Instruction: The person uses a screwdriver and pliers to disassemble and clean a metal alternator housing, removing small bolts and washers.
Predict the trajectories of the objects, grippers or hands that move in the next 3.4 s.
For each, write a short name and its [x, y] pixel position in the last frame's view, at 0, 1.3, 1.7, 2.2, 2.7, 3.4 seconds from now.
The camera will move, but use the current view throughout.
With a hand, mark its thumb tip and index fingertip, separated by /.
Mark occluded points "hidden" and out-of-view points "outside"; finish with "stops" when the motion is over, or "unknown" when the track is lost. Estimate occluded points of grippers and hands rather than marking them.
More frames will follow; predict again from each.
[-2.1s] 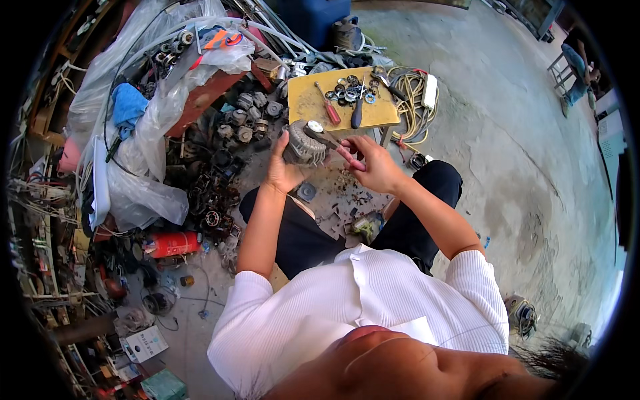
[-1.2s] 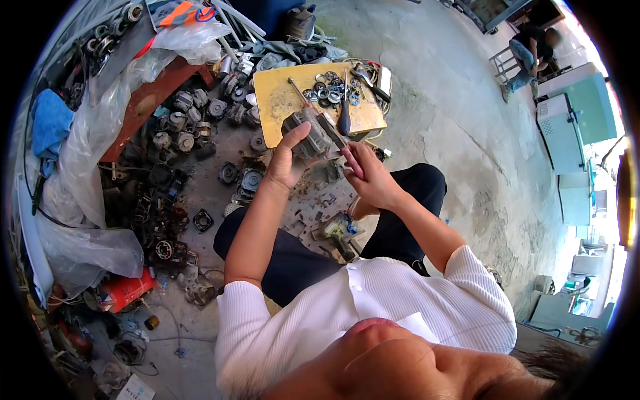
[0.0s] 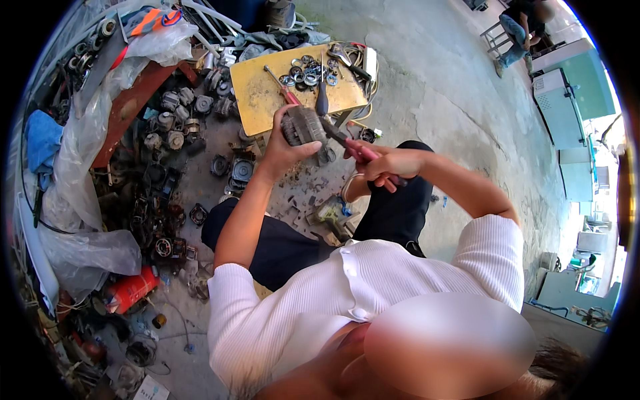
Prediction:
gray metal alternator housing: [303, 127] [277, 118] [276, 124] [274, 119] [280, 116] [294, 137]
red-handled pliers: [352, 145] [311, 131] [313, 134] [310, 129] [315, 130] [345, 150]
left hand: [319, 144]/[298, 107] [283, 109]/[273, 99] [273, 108]/[282, 105] [283, 110]/[276, 97] [295, 118]/[274, 101] [313, 157]/[284, 113]
right hand: [370, 178]/[347, 159] [315, 155]/[312, 130] [318, 160]/[307, 134] [308, 153]/[306, 130] [316, 158]/[314, 135] [364, 173]/[341, 161]

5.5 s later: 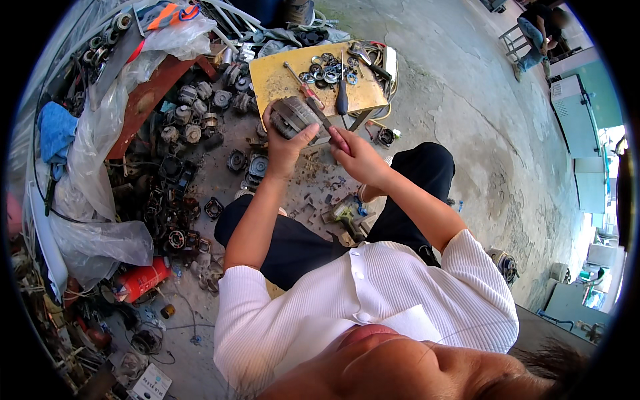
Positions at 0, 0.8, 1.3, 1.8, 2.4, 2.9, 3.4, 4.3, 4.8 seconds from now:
gray metal alternator housing: [294, 119] [299, 124] [296, 126] [297, 126] [294, 122] [281, 118] [288, 127] [294, 128] [280, 125]
red-handled pliers: [332, 131] [330, 129] [327, 136] [334, 135] [324, 131] [311, 126] [328, 131] [327, 131] [324, 126]
left hand: [313, 125]/[283, 101] [299, 126]/[299, 106] [297, 129]/[298, 111] [298, 126]/[300, 110] [299, 115]/[293, 104] [287, 111]/[278, 99] [303, 133]/[281, 106] [303, 129]/[282, 112] [284, 116]/[280, 106]
right hand: [333, 152]/[329, 128] [341, 150]/[341, 120] [332, 165]/[334, 127] [340, 161]/[339, 127] [323, 160]/[327, 125] [316, 156]/[315, 122] [348, 162]/[326, 124] [344, 161]/[328, 123] [348, 151]/[320, 119]

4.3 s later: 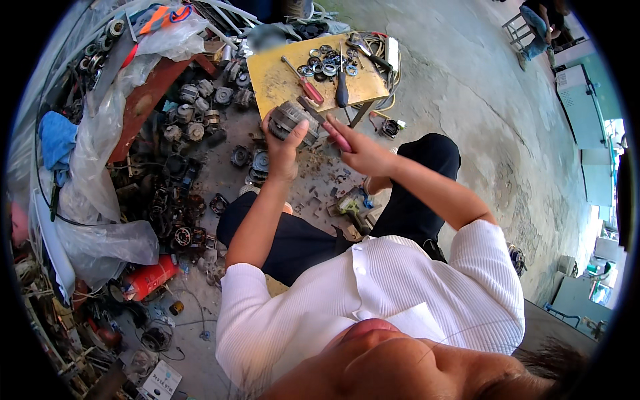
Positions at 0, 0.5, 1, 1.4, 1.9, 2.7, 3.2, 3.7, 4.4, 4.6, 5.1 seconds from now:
gray metal alternator housing: [293, 123] [278, 120] [282, 117] [295, 118] [298, 111] [299, 120] [285, 119] stops
red-handled pliers: [326, 124] [323, 119] [313, 120] [330, 119] [336, 120] [333, 125] [324, 127] stops
left hand: [302, 124]/[280, 108] [280, 111]/[278, 101] [268, 105]/[282, 97] [271, 104]/[299, 99] [320, 123]/[284, 96] [294, 119]/[295, 109] [289, 116]/[290, 108] [288, 116]/[293, 110] [302, 120]/[286, 105] [296, 119]/[294, 108] [302, 121]/[292, 108]
right hand: [345, 154]/[328, 116] [348, 144]/[318, 112] [331, 151]/[316, 113] [348, 141]/[333, 109] [347, 151]/[336, 136] [338, 153]/[332, 122] [338, 149]/[333, 120] [340, 147]/[337, 118] [332, 150]/[325, 123] [333, 144]/[331, 115] [335, 143]/[331, 119]

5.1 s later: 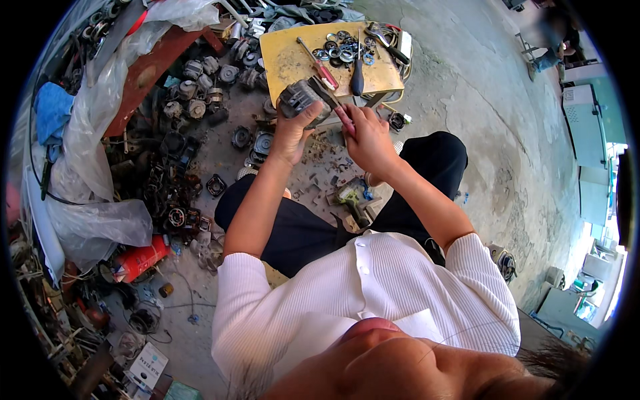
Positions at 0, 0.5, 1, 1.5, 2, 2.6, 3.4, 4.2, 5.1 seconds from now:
gray metal alternator housing: [303, 103] [303, 103] [315, 111] [312, 106] [312, 108] [315, 102] [314, 102] [312, 104] [310, 105]
red-handled pliers: [338, 109] [340, 114] [357, 126] [350, 112] [348, 115] [351, 114] [348, 107] [355, 117] [345, 116]
left hand: [317, 105]/[306, 90] [321, 112]/[297, 87] [337, 128]/[308, 91] [319, 107]/[317, 94] [310, 98]/[324, 94] [323, 98]/[316, 88] [308, 93]/[322, 89] [325, 111]/[312, 88] [310, 97]/[319, 90]
right hand: [347, 131]/[345, 106] [346, 142]/[343, 114] [369, 168]/[358, 129] [355, 146]/[357, 108] [362, 147]/[349, 107] [366, 145]/[356, 112] [366, 139]/[352, 101] [356, 147]/[353, 119] [343, 147]/[347, 120]

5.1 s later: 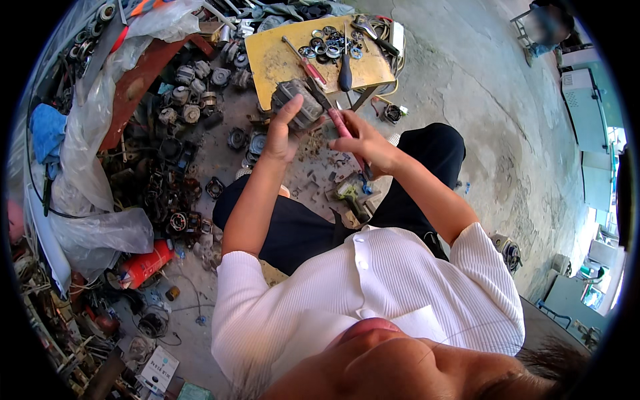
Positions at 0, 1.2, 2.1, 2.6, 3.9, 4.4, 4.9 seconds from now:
gray metal alternator housing: [297, 104] [282, 102] [286, 98] [258, 89] [266, 97] stops
red-handled pliers: [332, 112] [318, 110] [327, 109] [382, 57] [372, 59] stops
black-handled screwdriver: [345, 59] [345, 59] [345, 59] [345, 59] [335, 112] [338, 117] [327, 121]
left hand: [295, 96]/[305, 88] [269, 92]/[282, 83] [292, 90]/[275, 82] [239, 76]/[256, 70] [243, 83]/[264, 77] stops
right hand: [332, 145]/[336, 116] [322, 139]/[316, 106] [344, 137]/[325, 99] [371, 72]/[386, 54] [352, 129]/[342, 104] [346, 133]/[339, 111] [332, 136]/[325, 114]

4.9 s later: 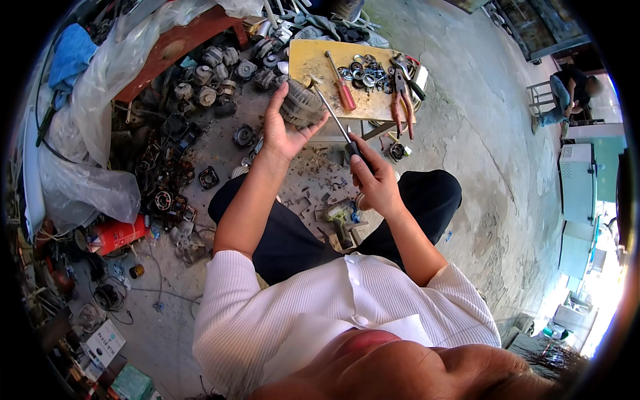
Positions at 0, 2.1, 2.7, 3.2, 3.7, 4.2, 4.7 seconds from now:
gray metal alternator housing: [302, 104] [311, 82] [319, 71] [304, 71] [289, 73] [282, 77] [280, 73]
black-handled screwdriver: [351, 144] [366, 115] [364, 109] [353, 114] [343, 110] [340, 110] [333, 104]
left hand: [283, 84]/[302, 84] [297, 61]/[306, 63] [311, 51]/[319, 51] [292, 54]/[302, 52] [272, 53]/[287, 54] [271, 57]/[281, 58] [265, 51]/[279, 51]
right hand: [353, 159]/[351, 137] [370, 121]/[357, 101] [367, 114]/[356, 94] [357, 116]/[343, 93] [347, 112]/[332, 90] [345, 113]/[329, 92] [337, 103]/[321, 86]

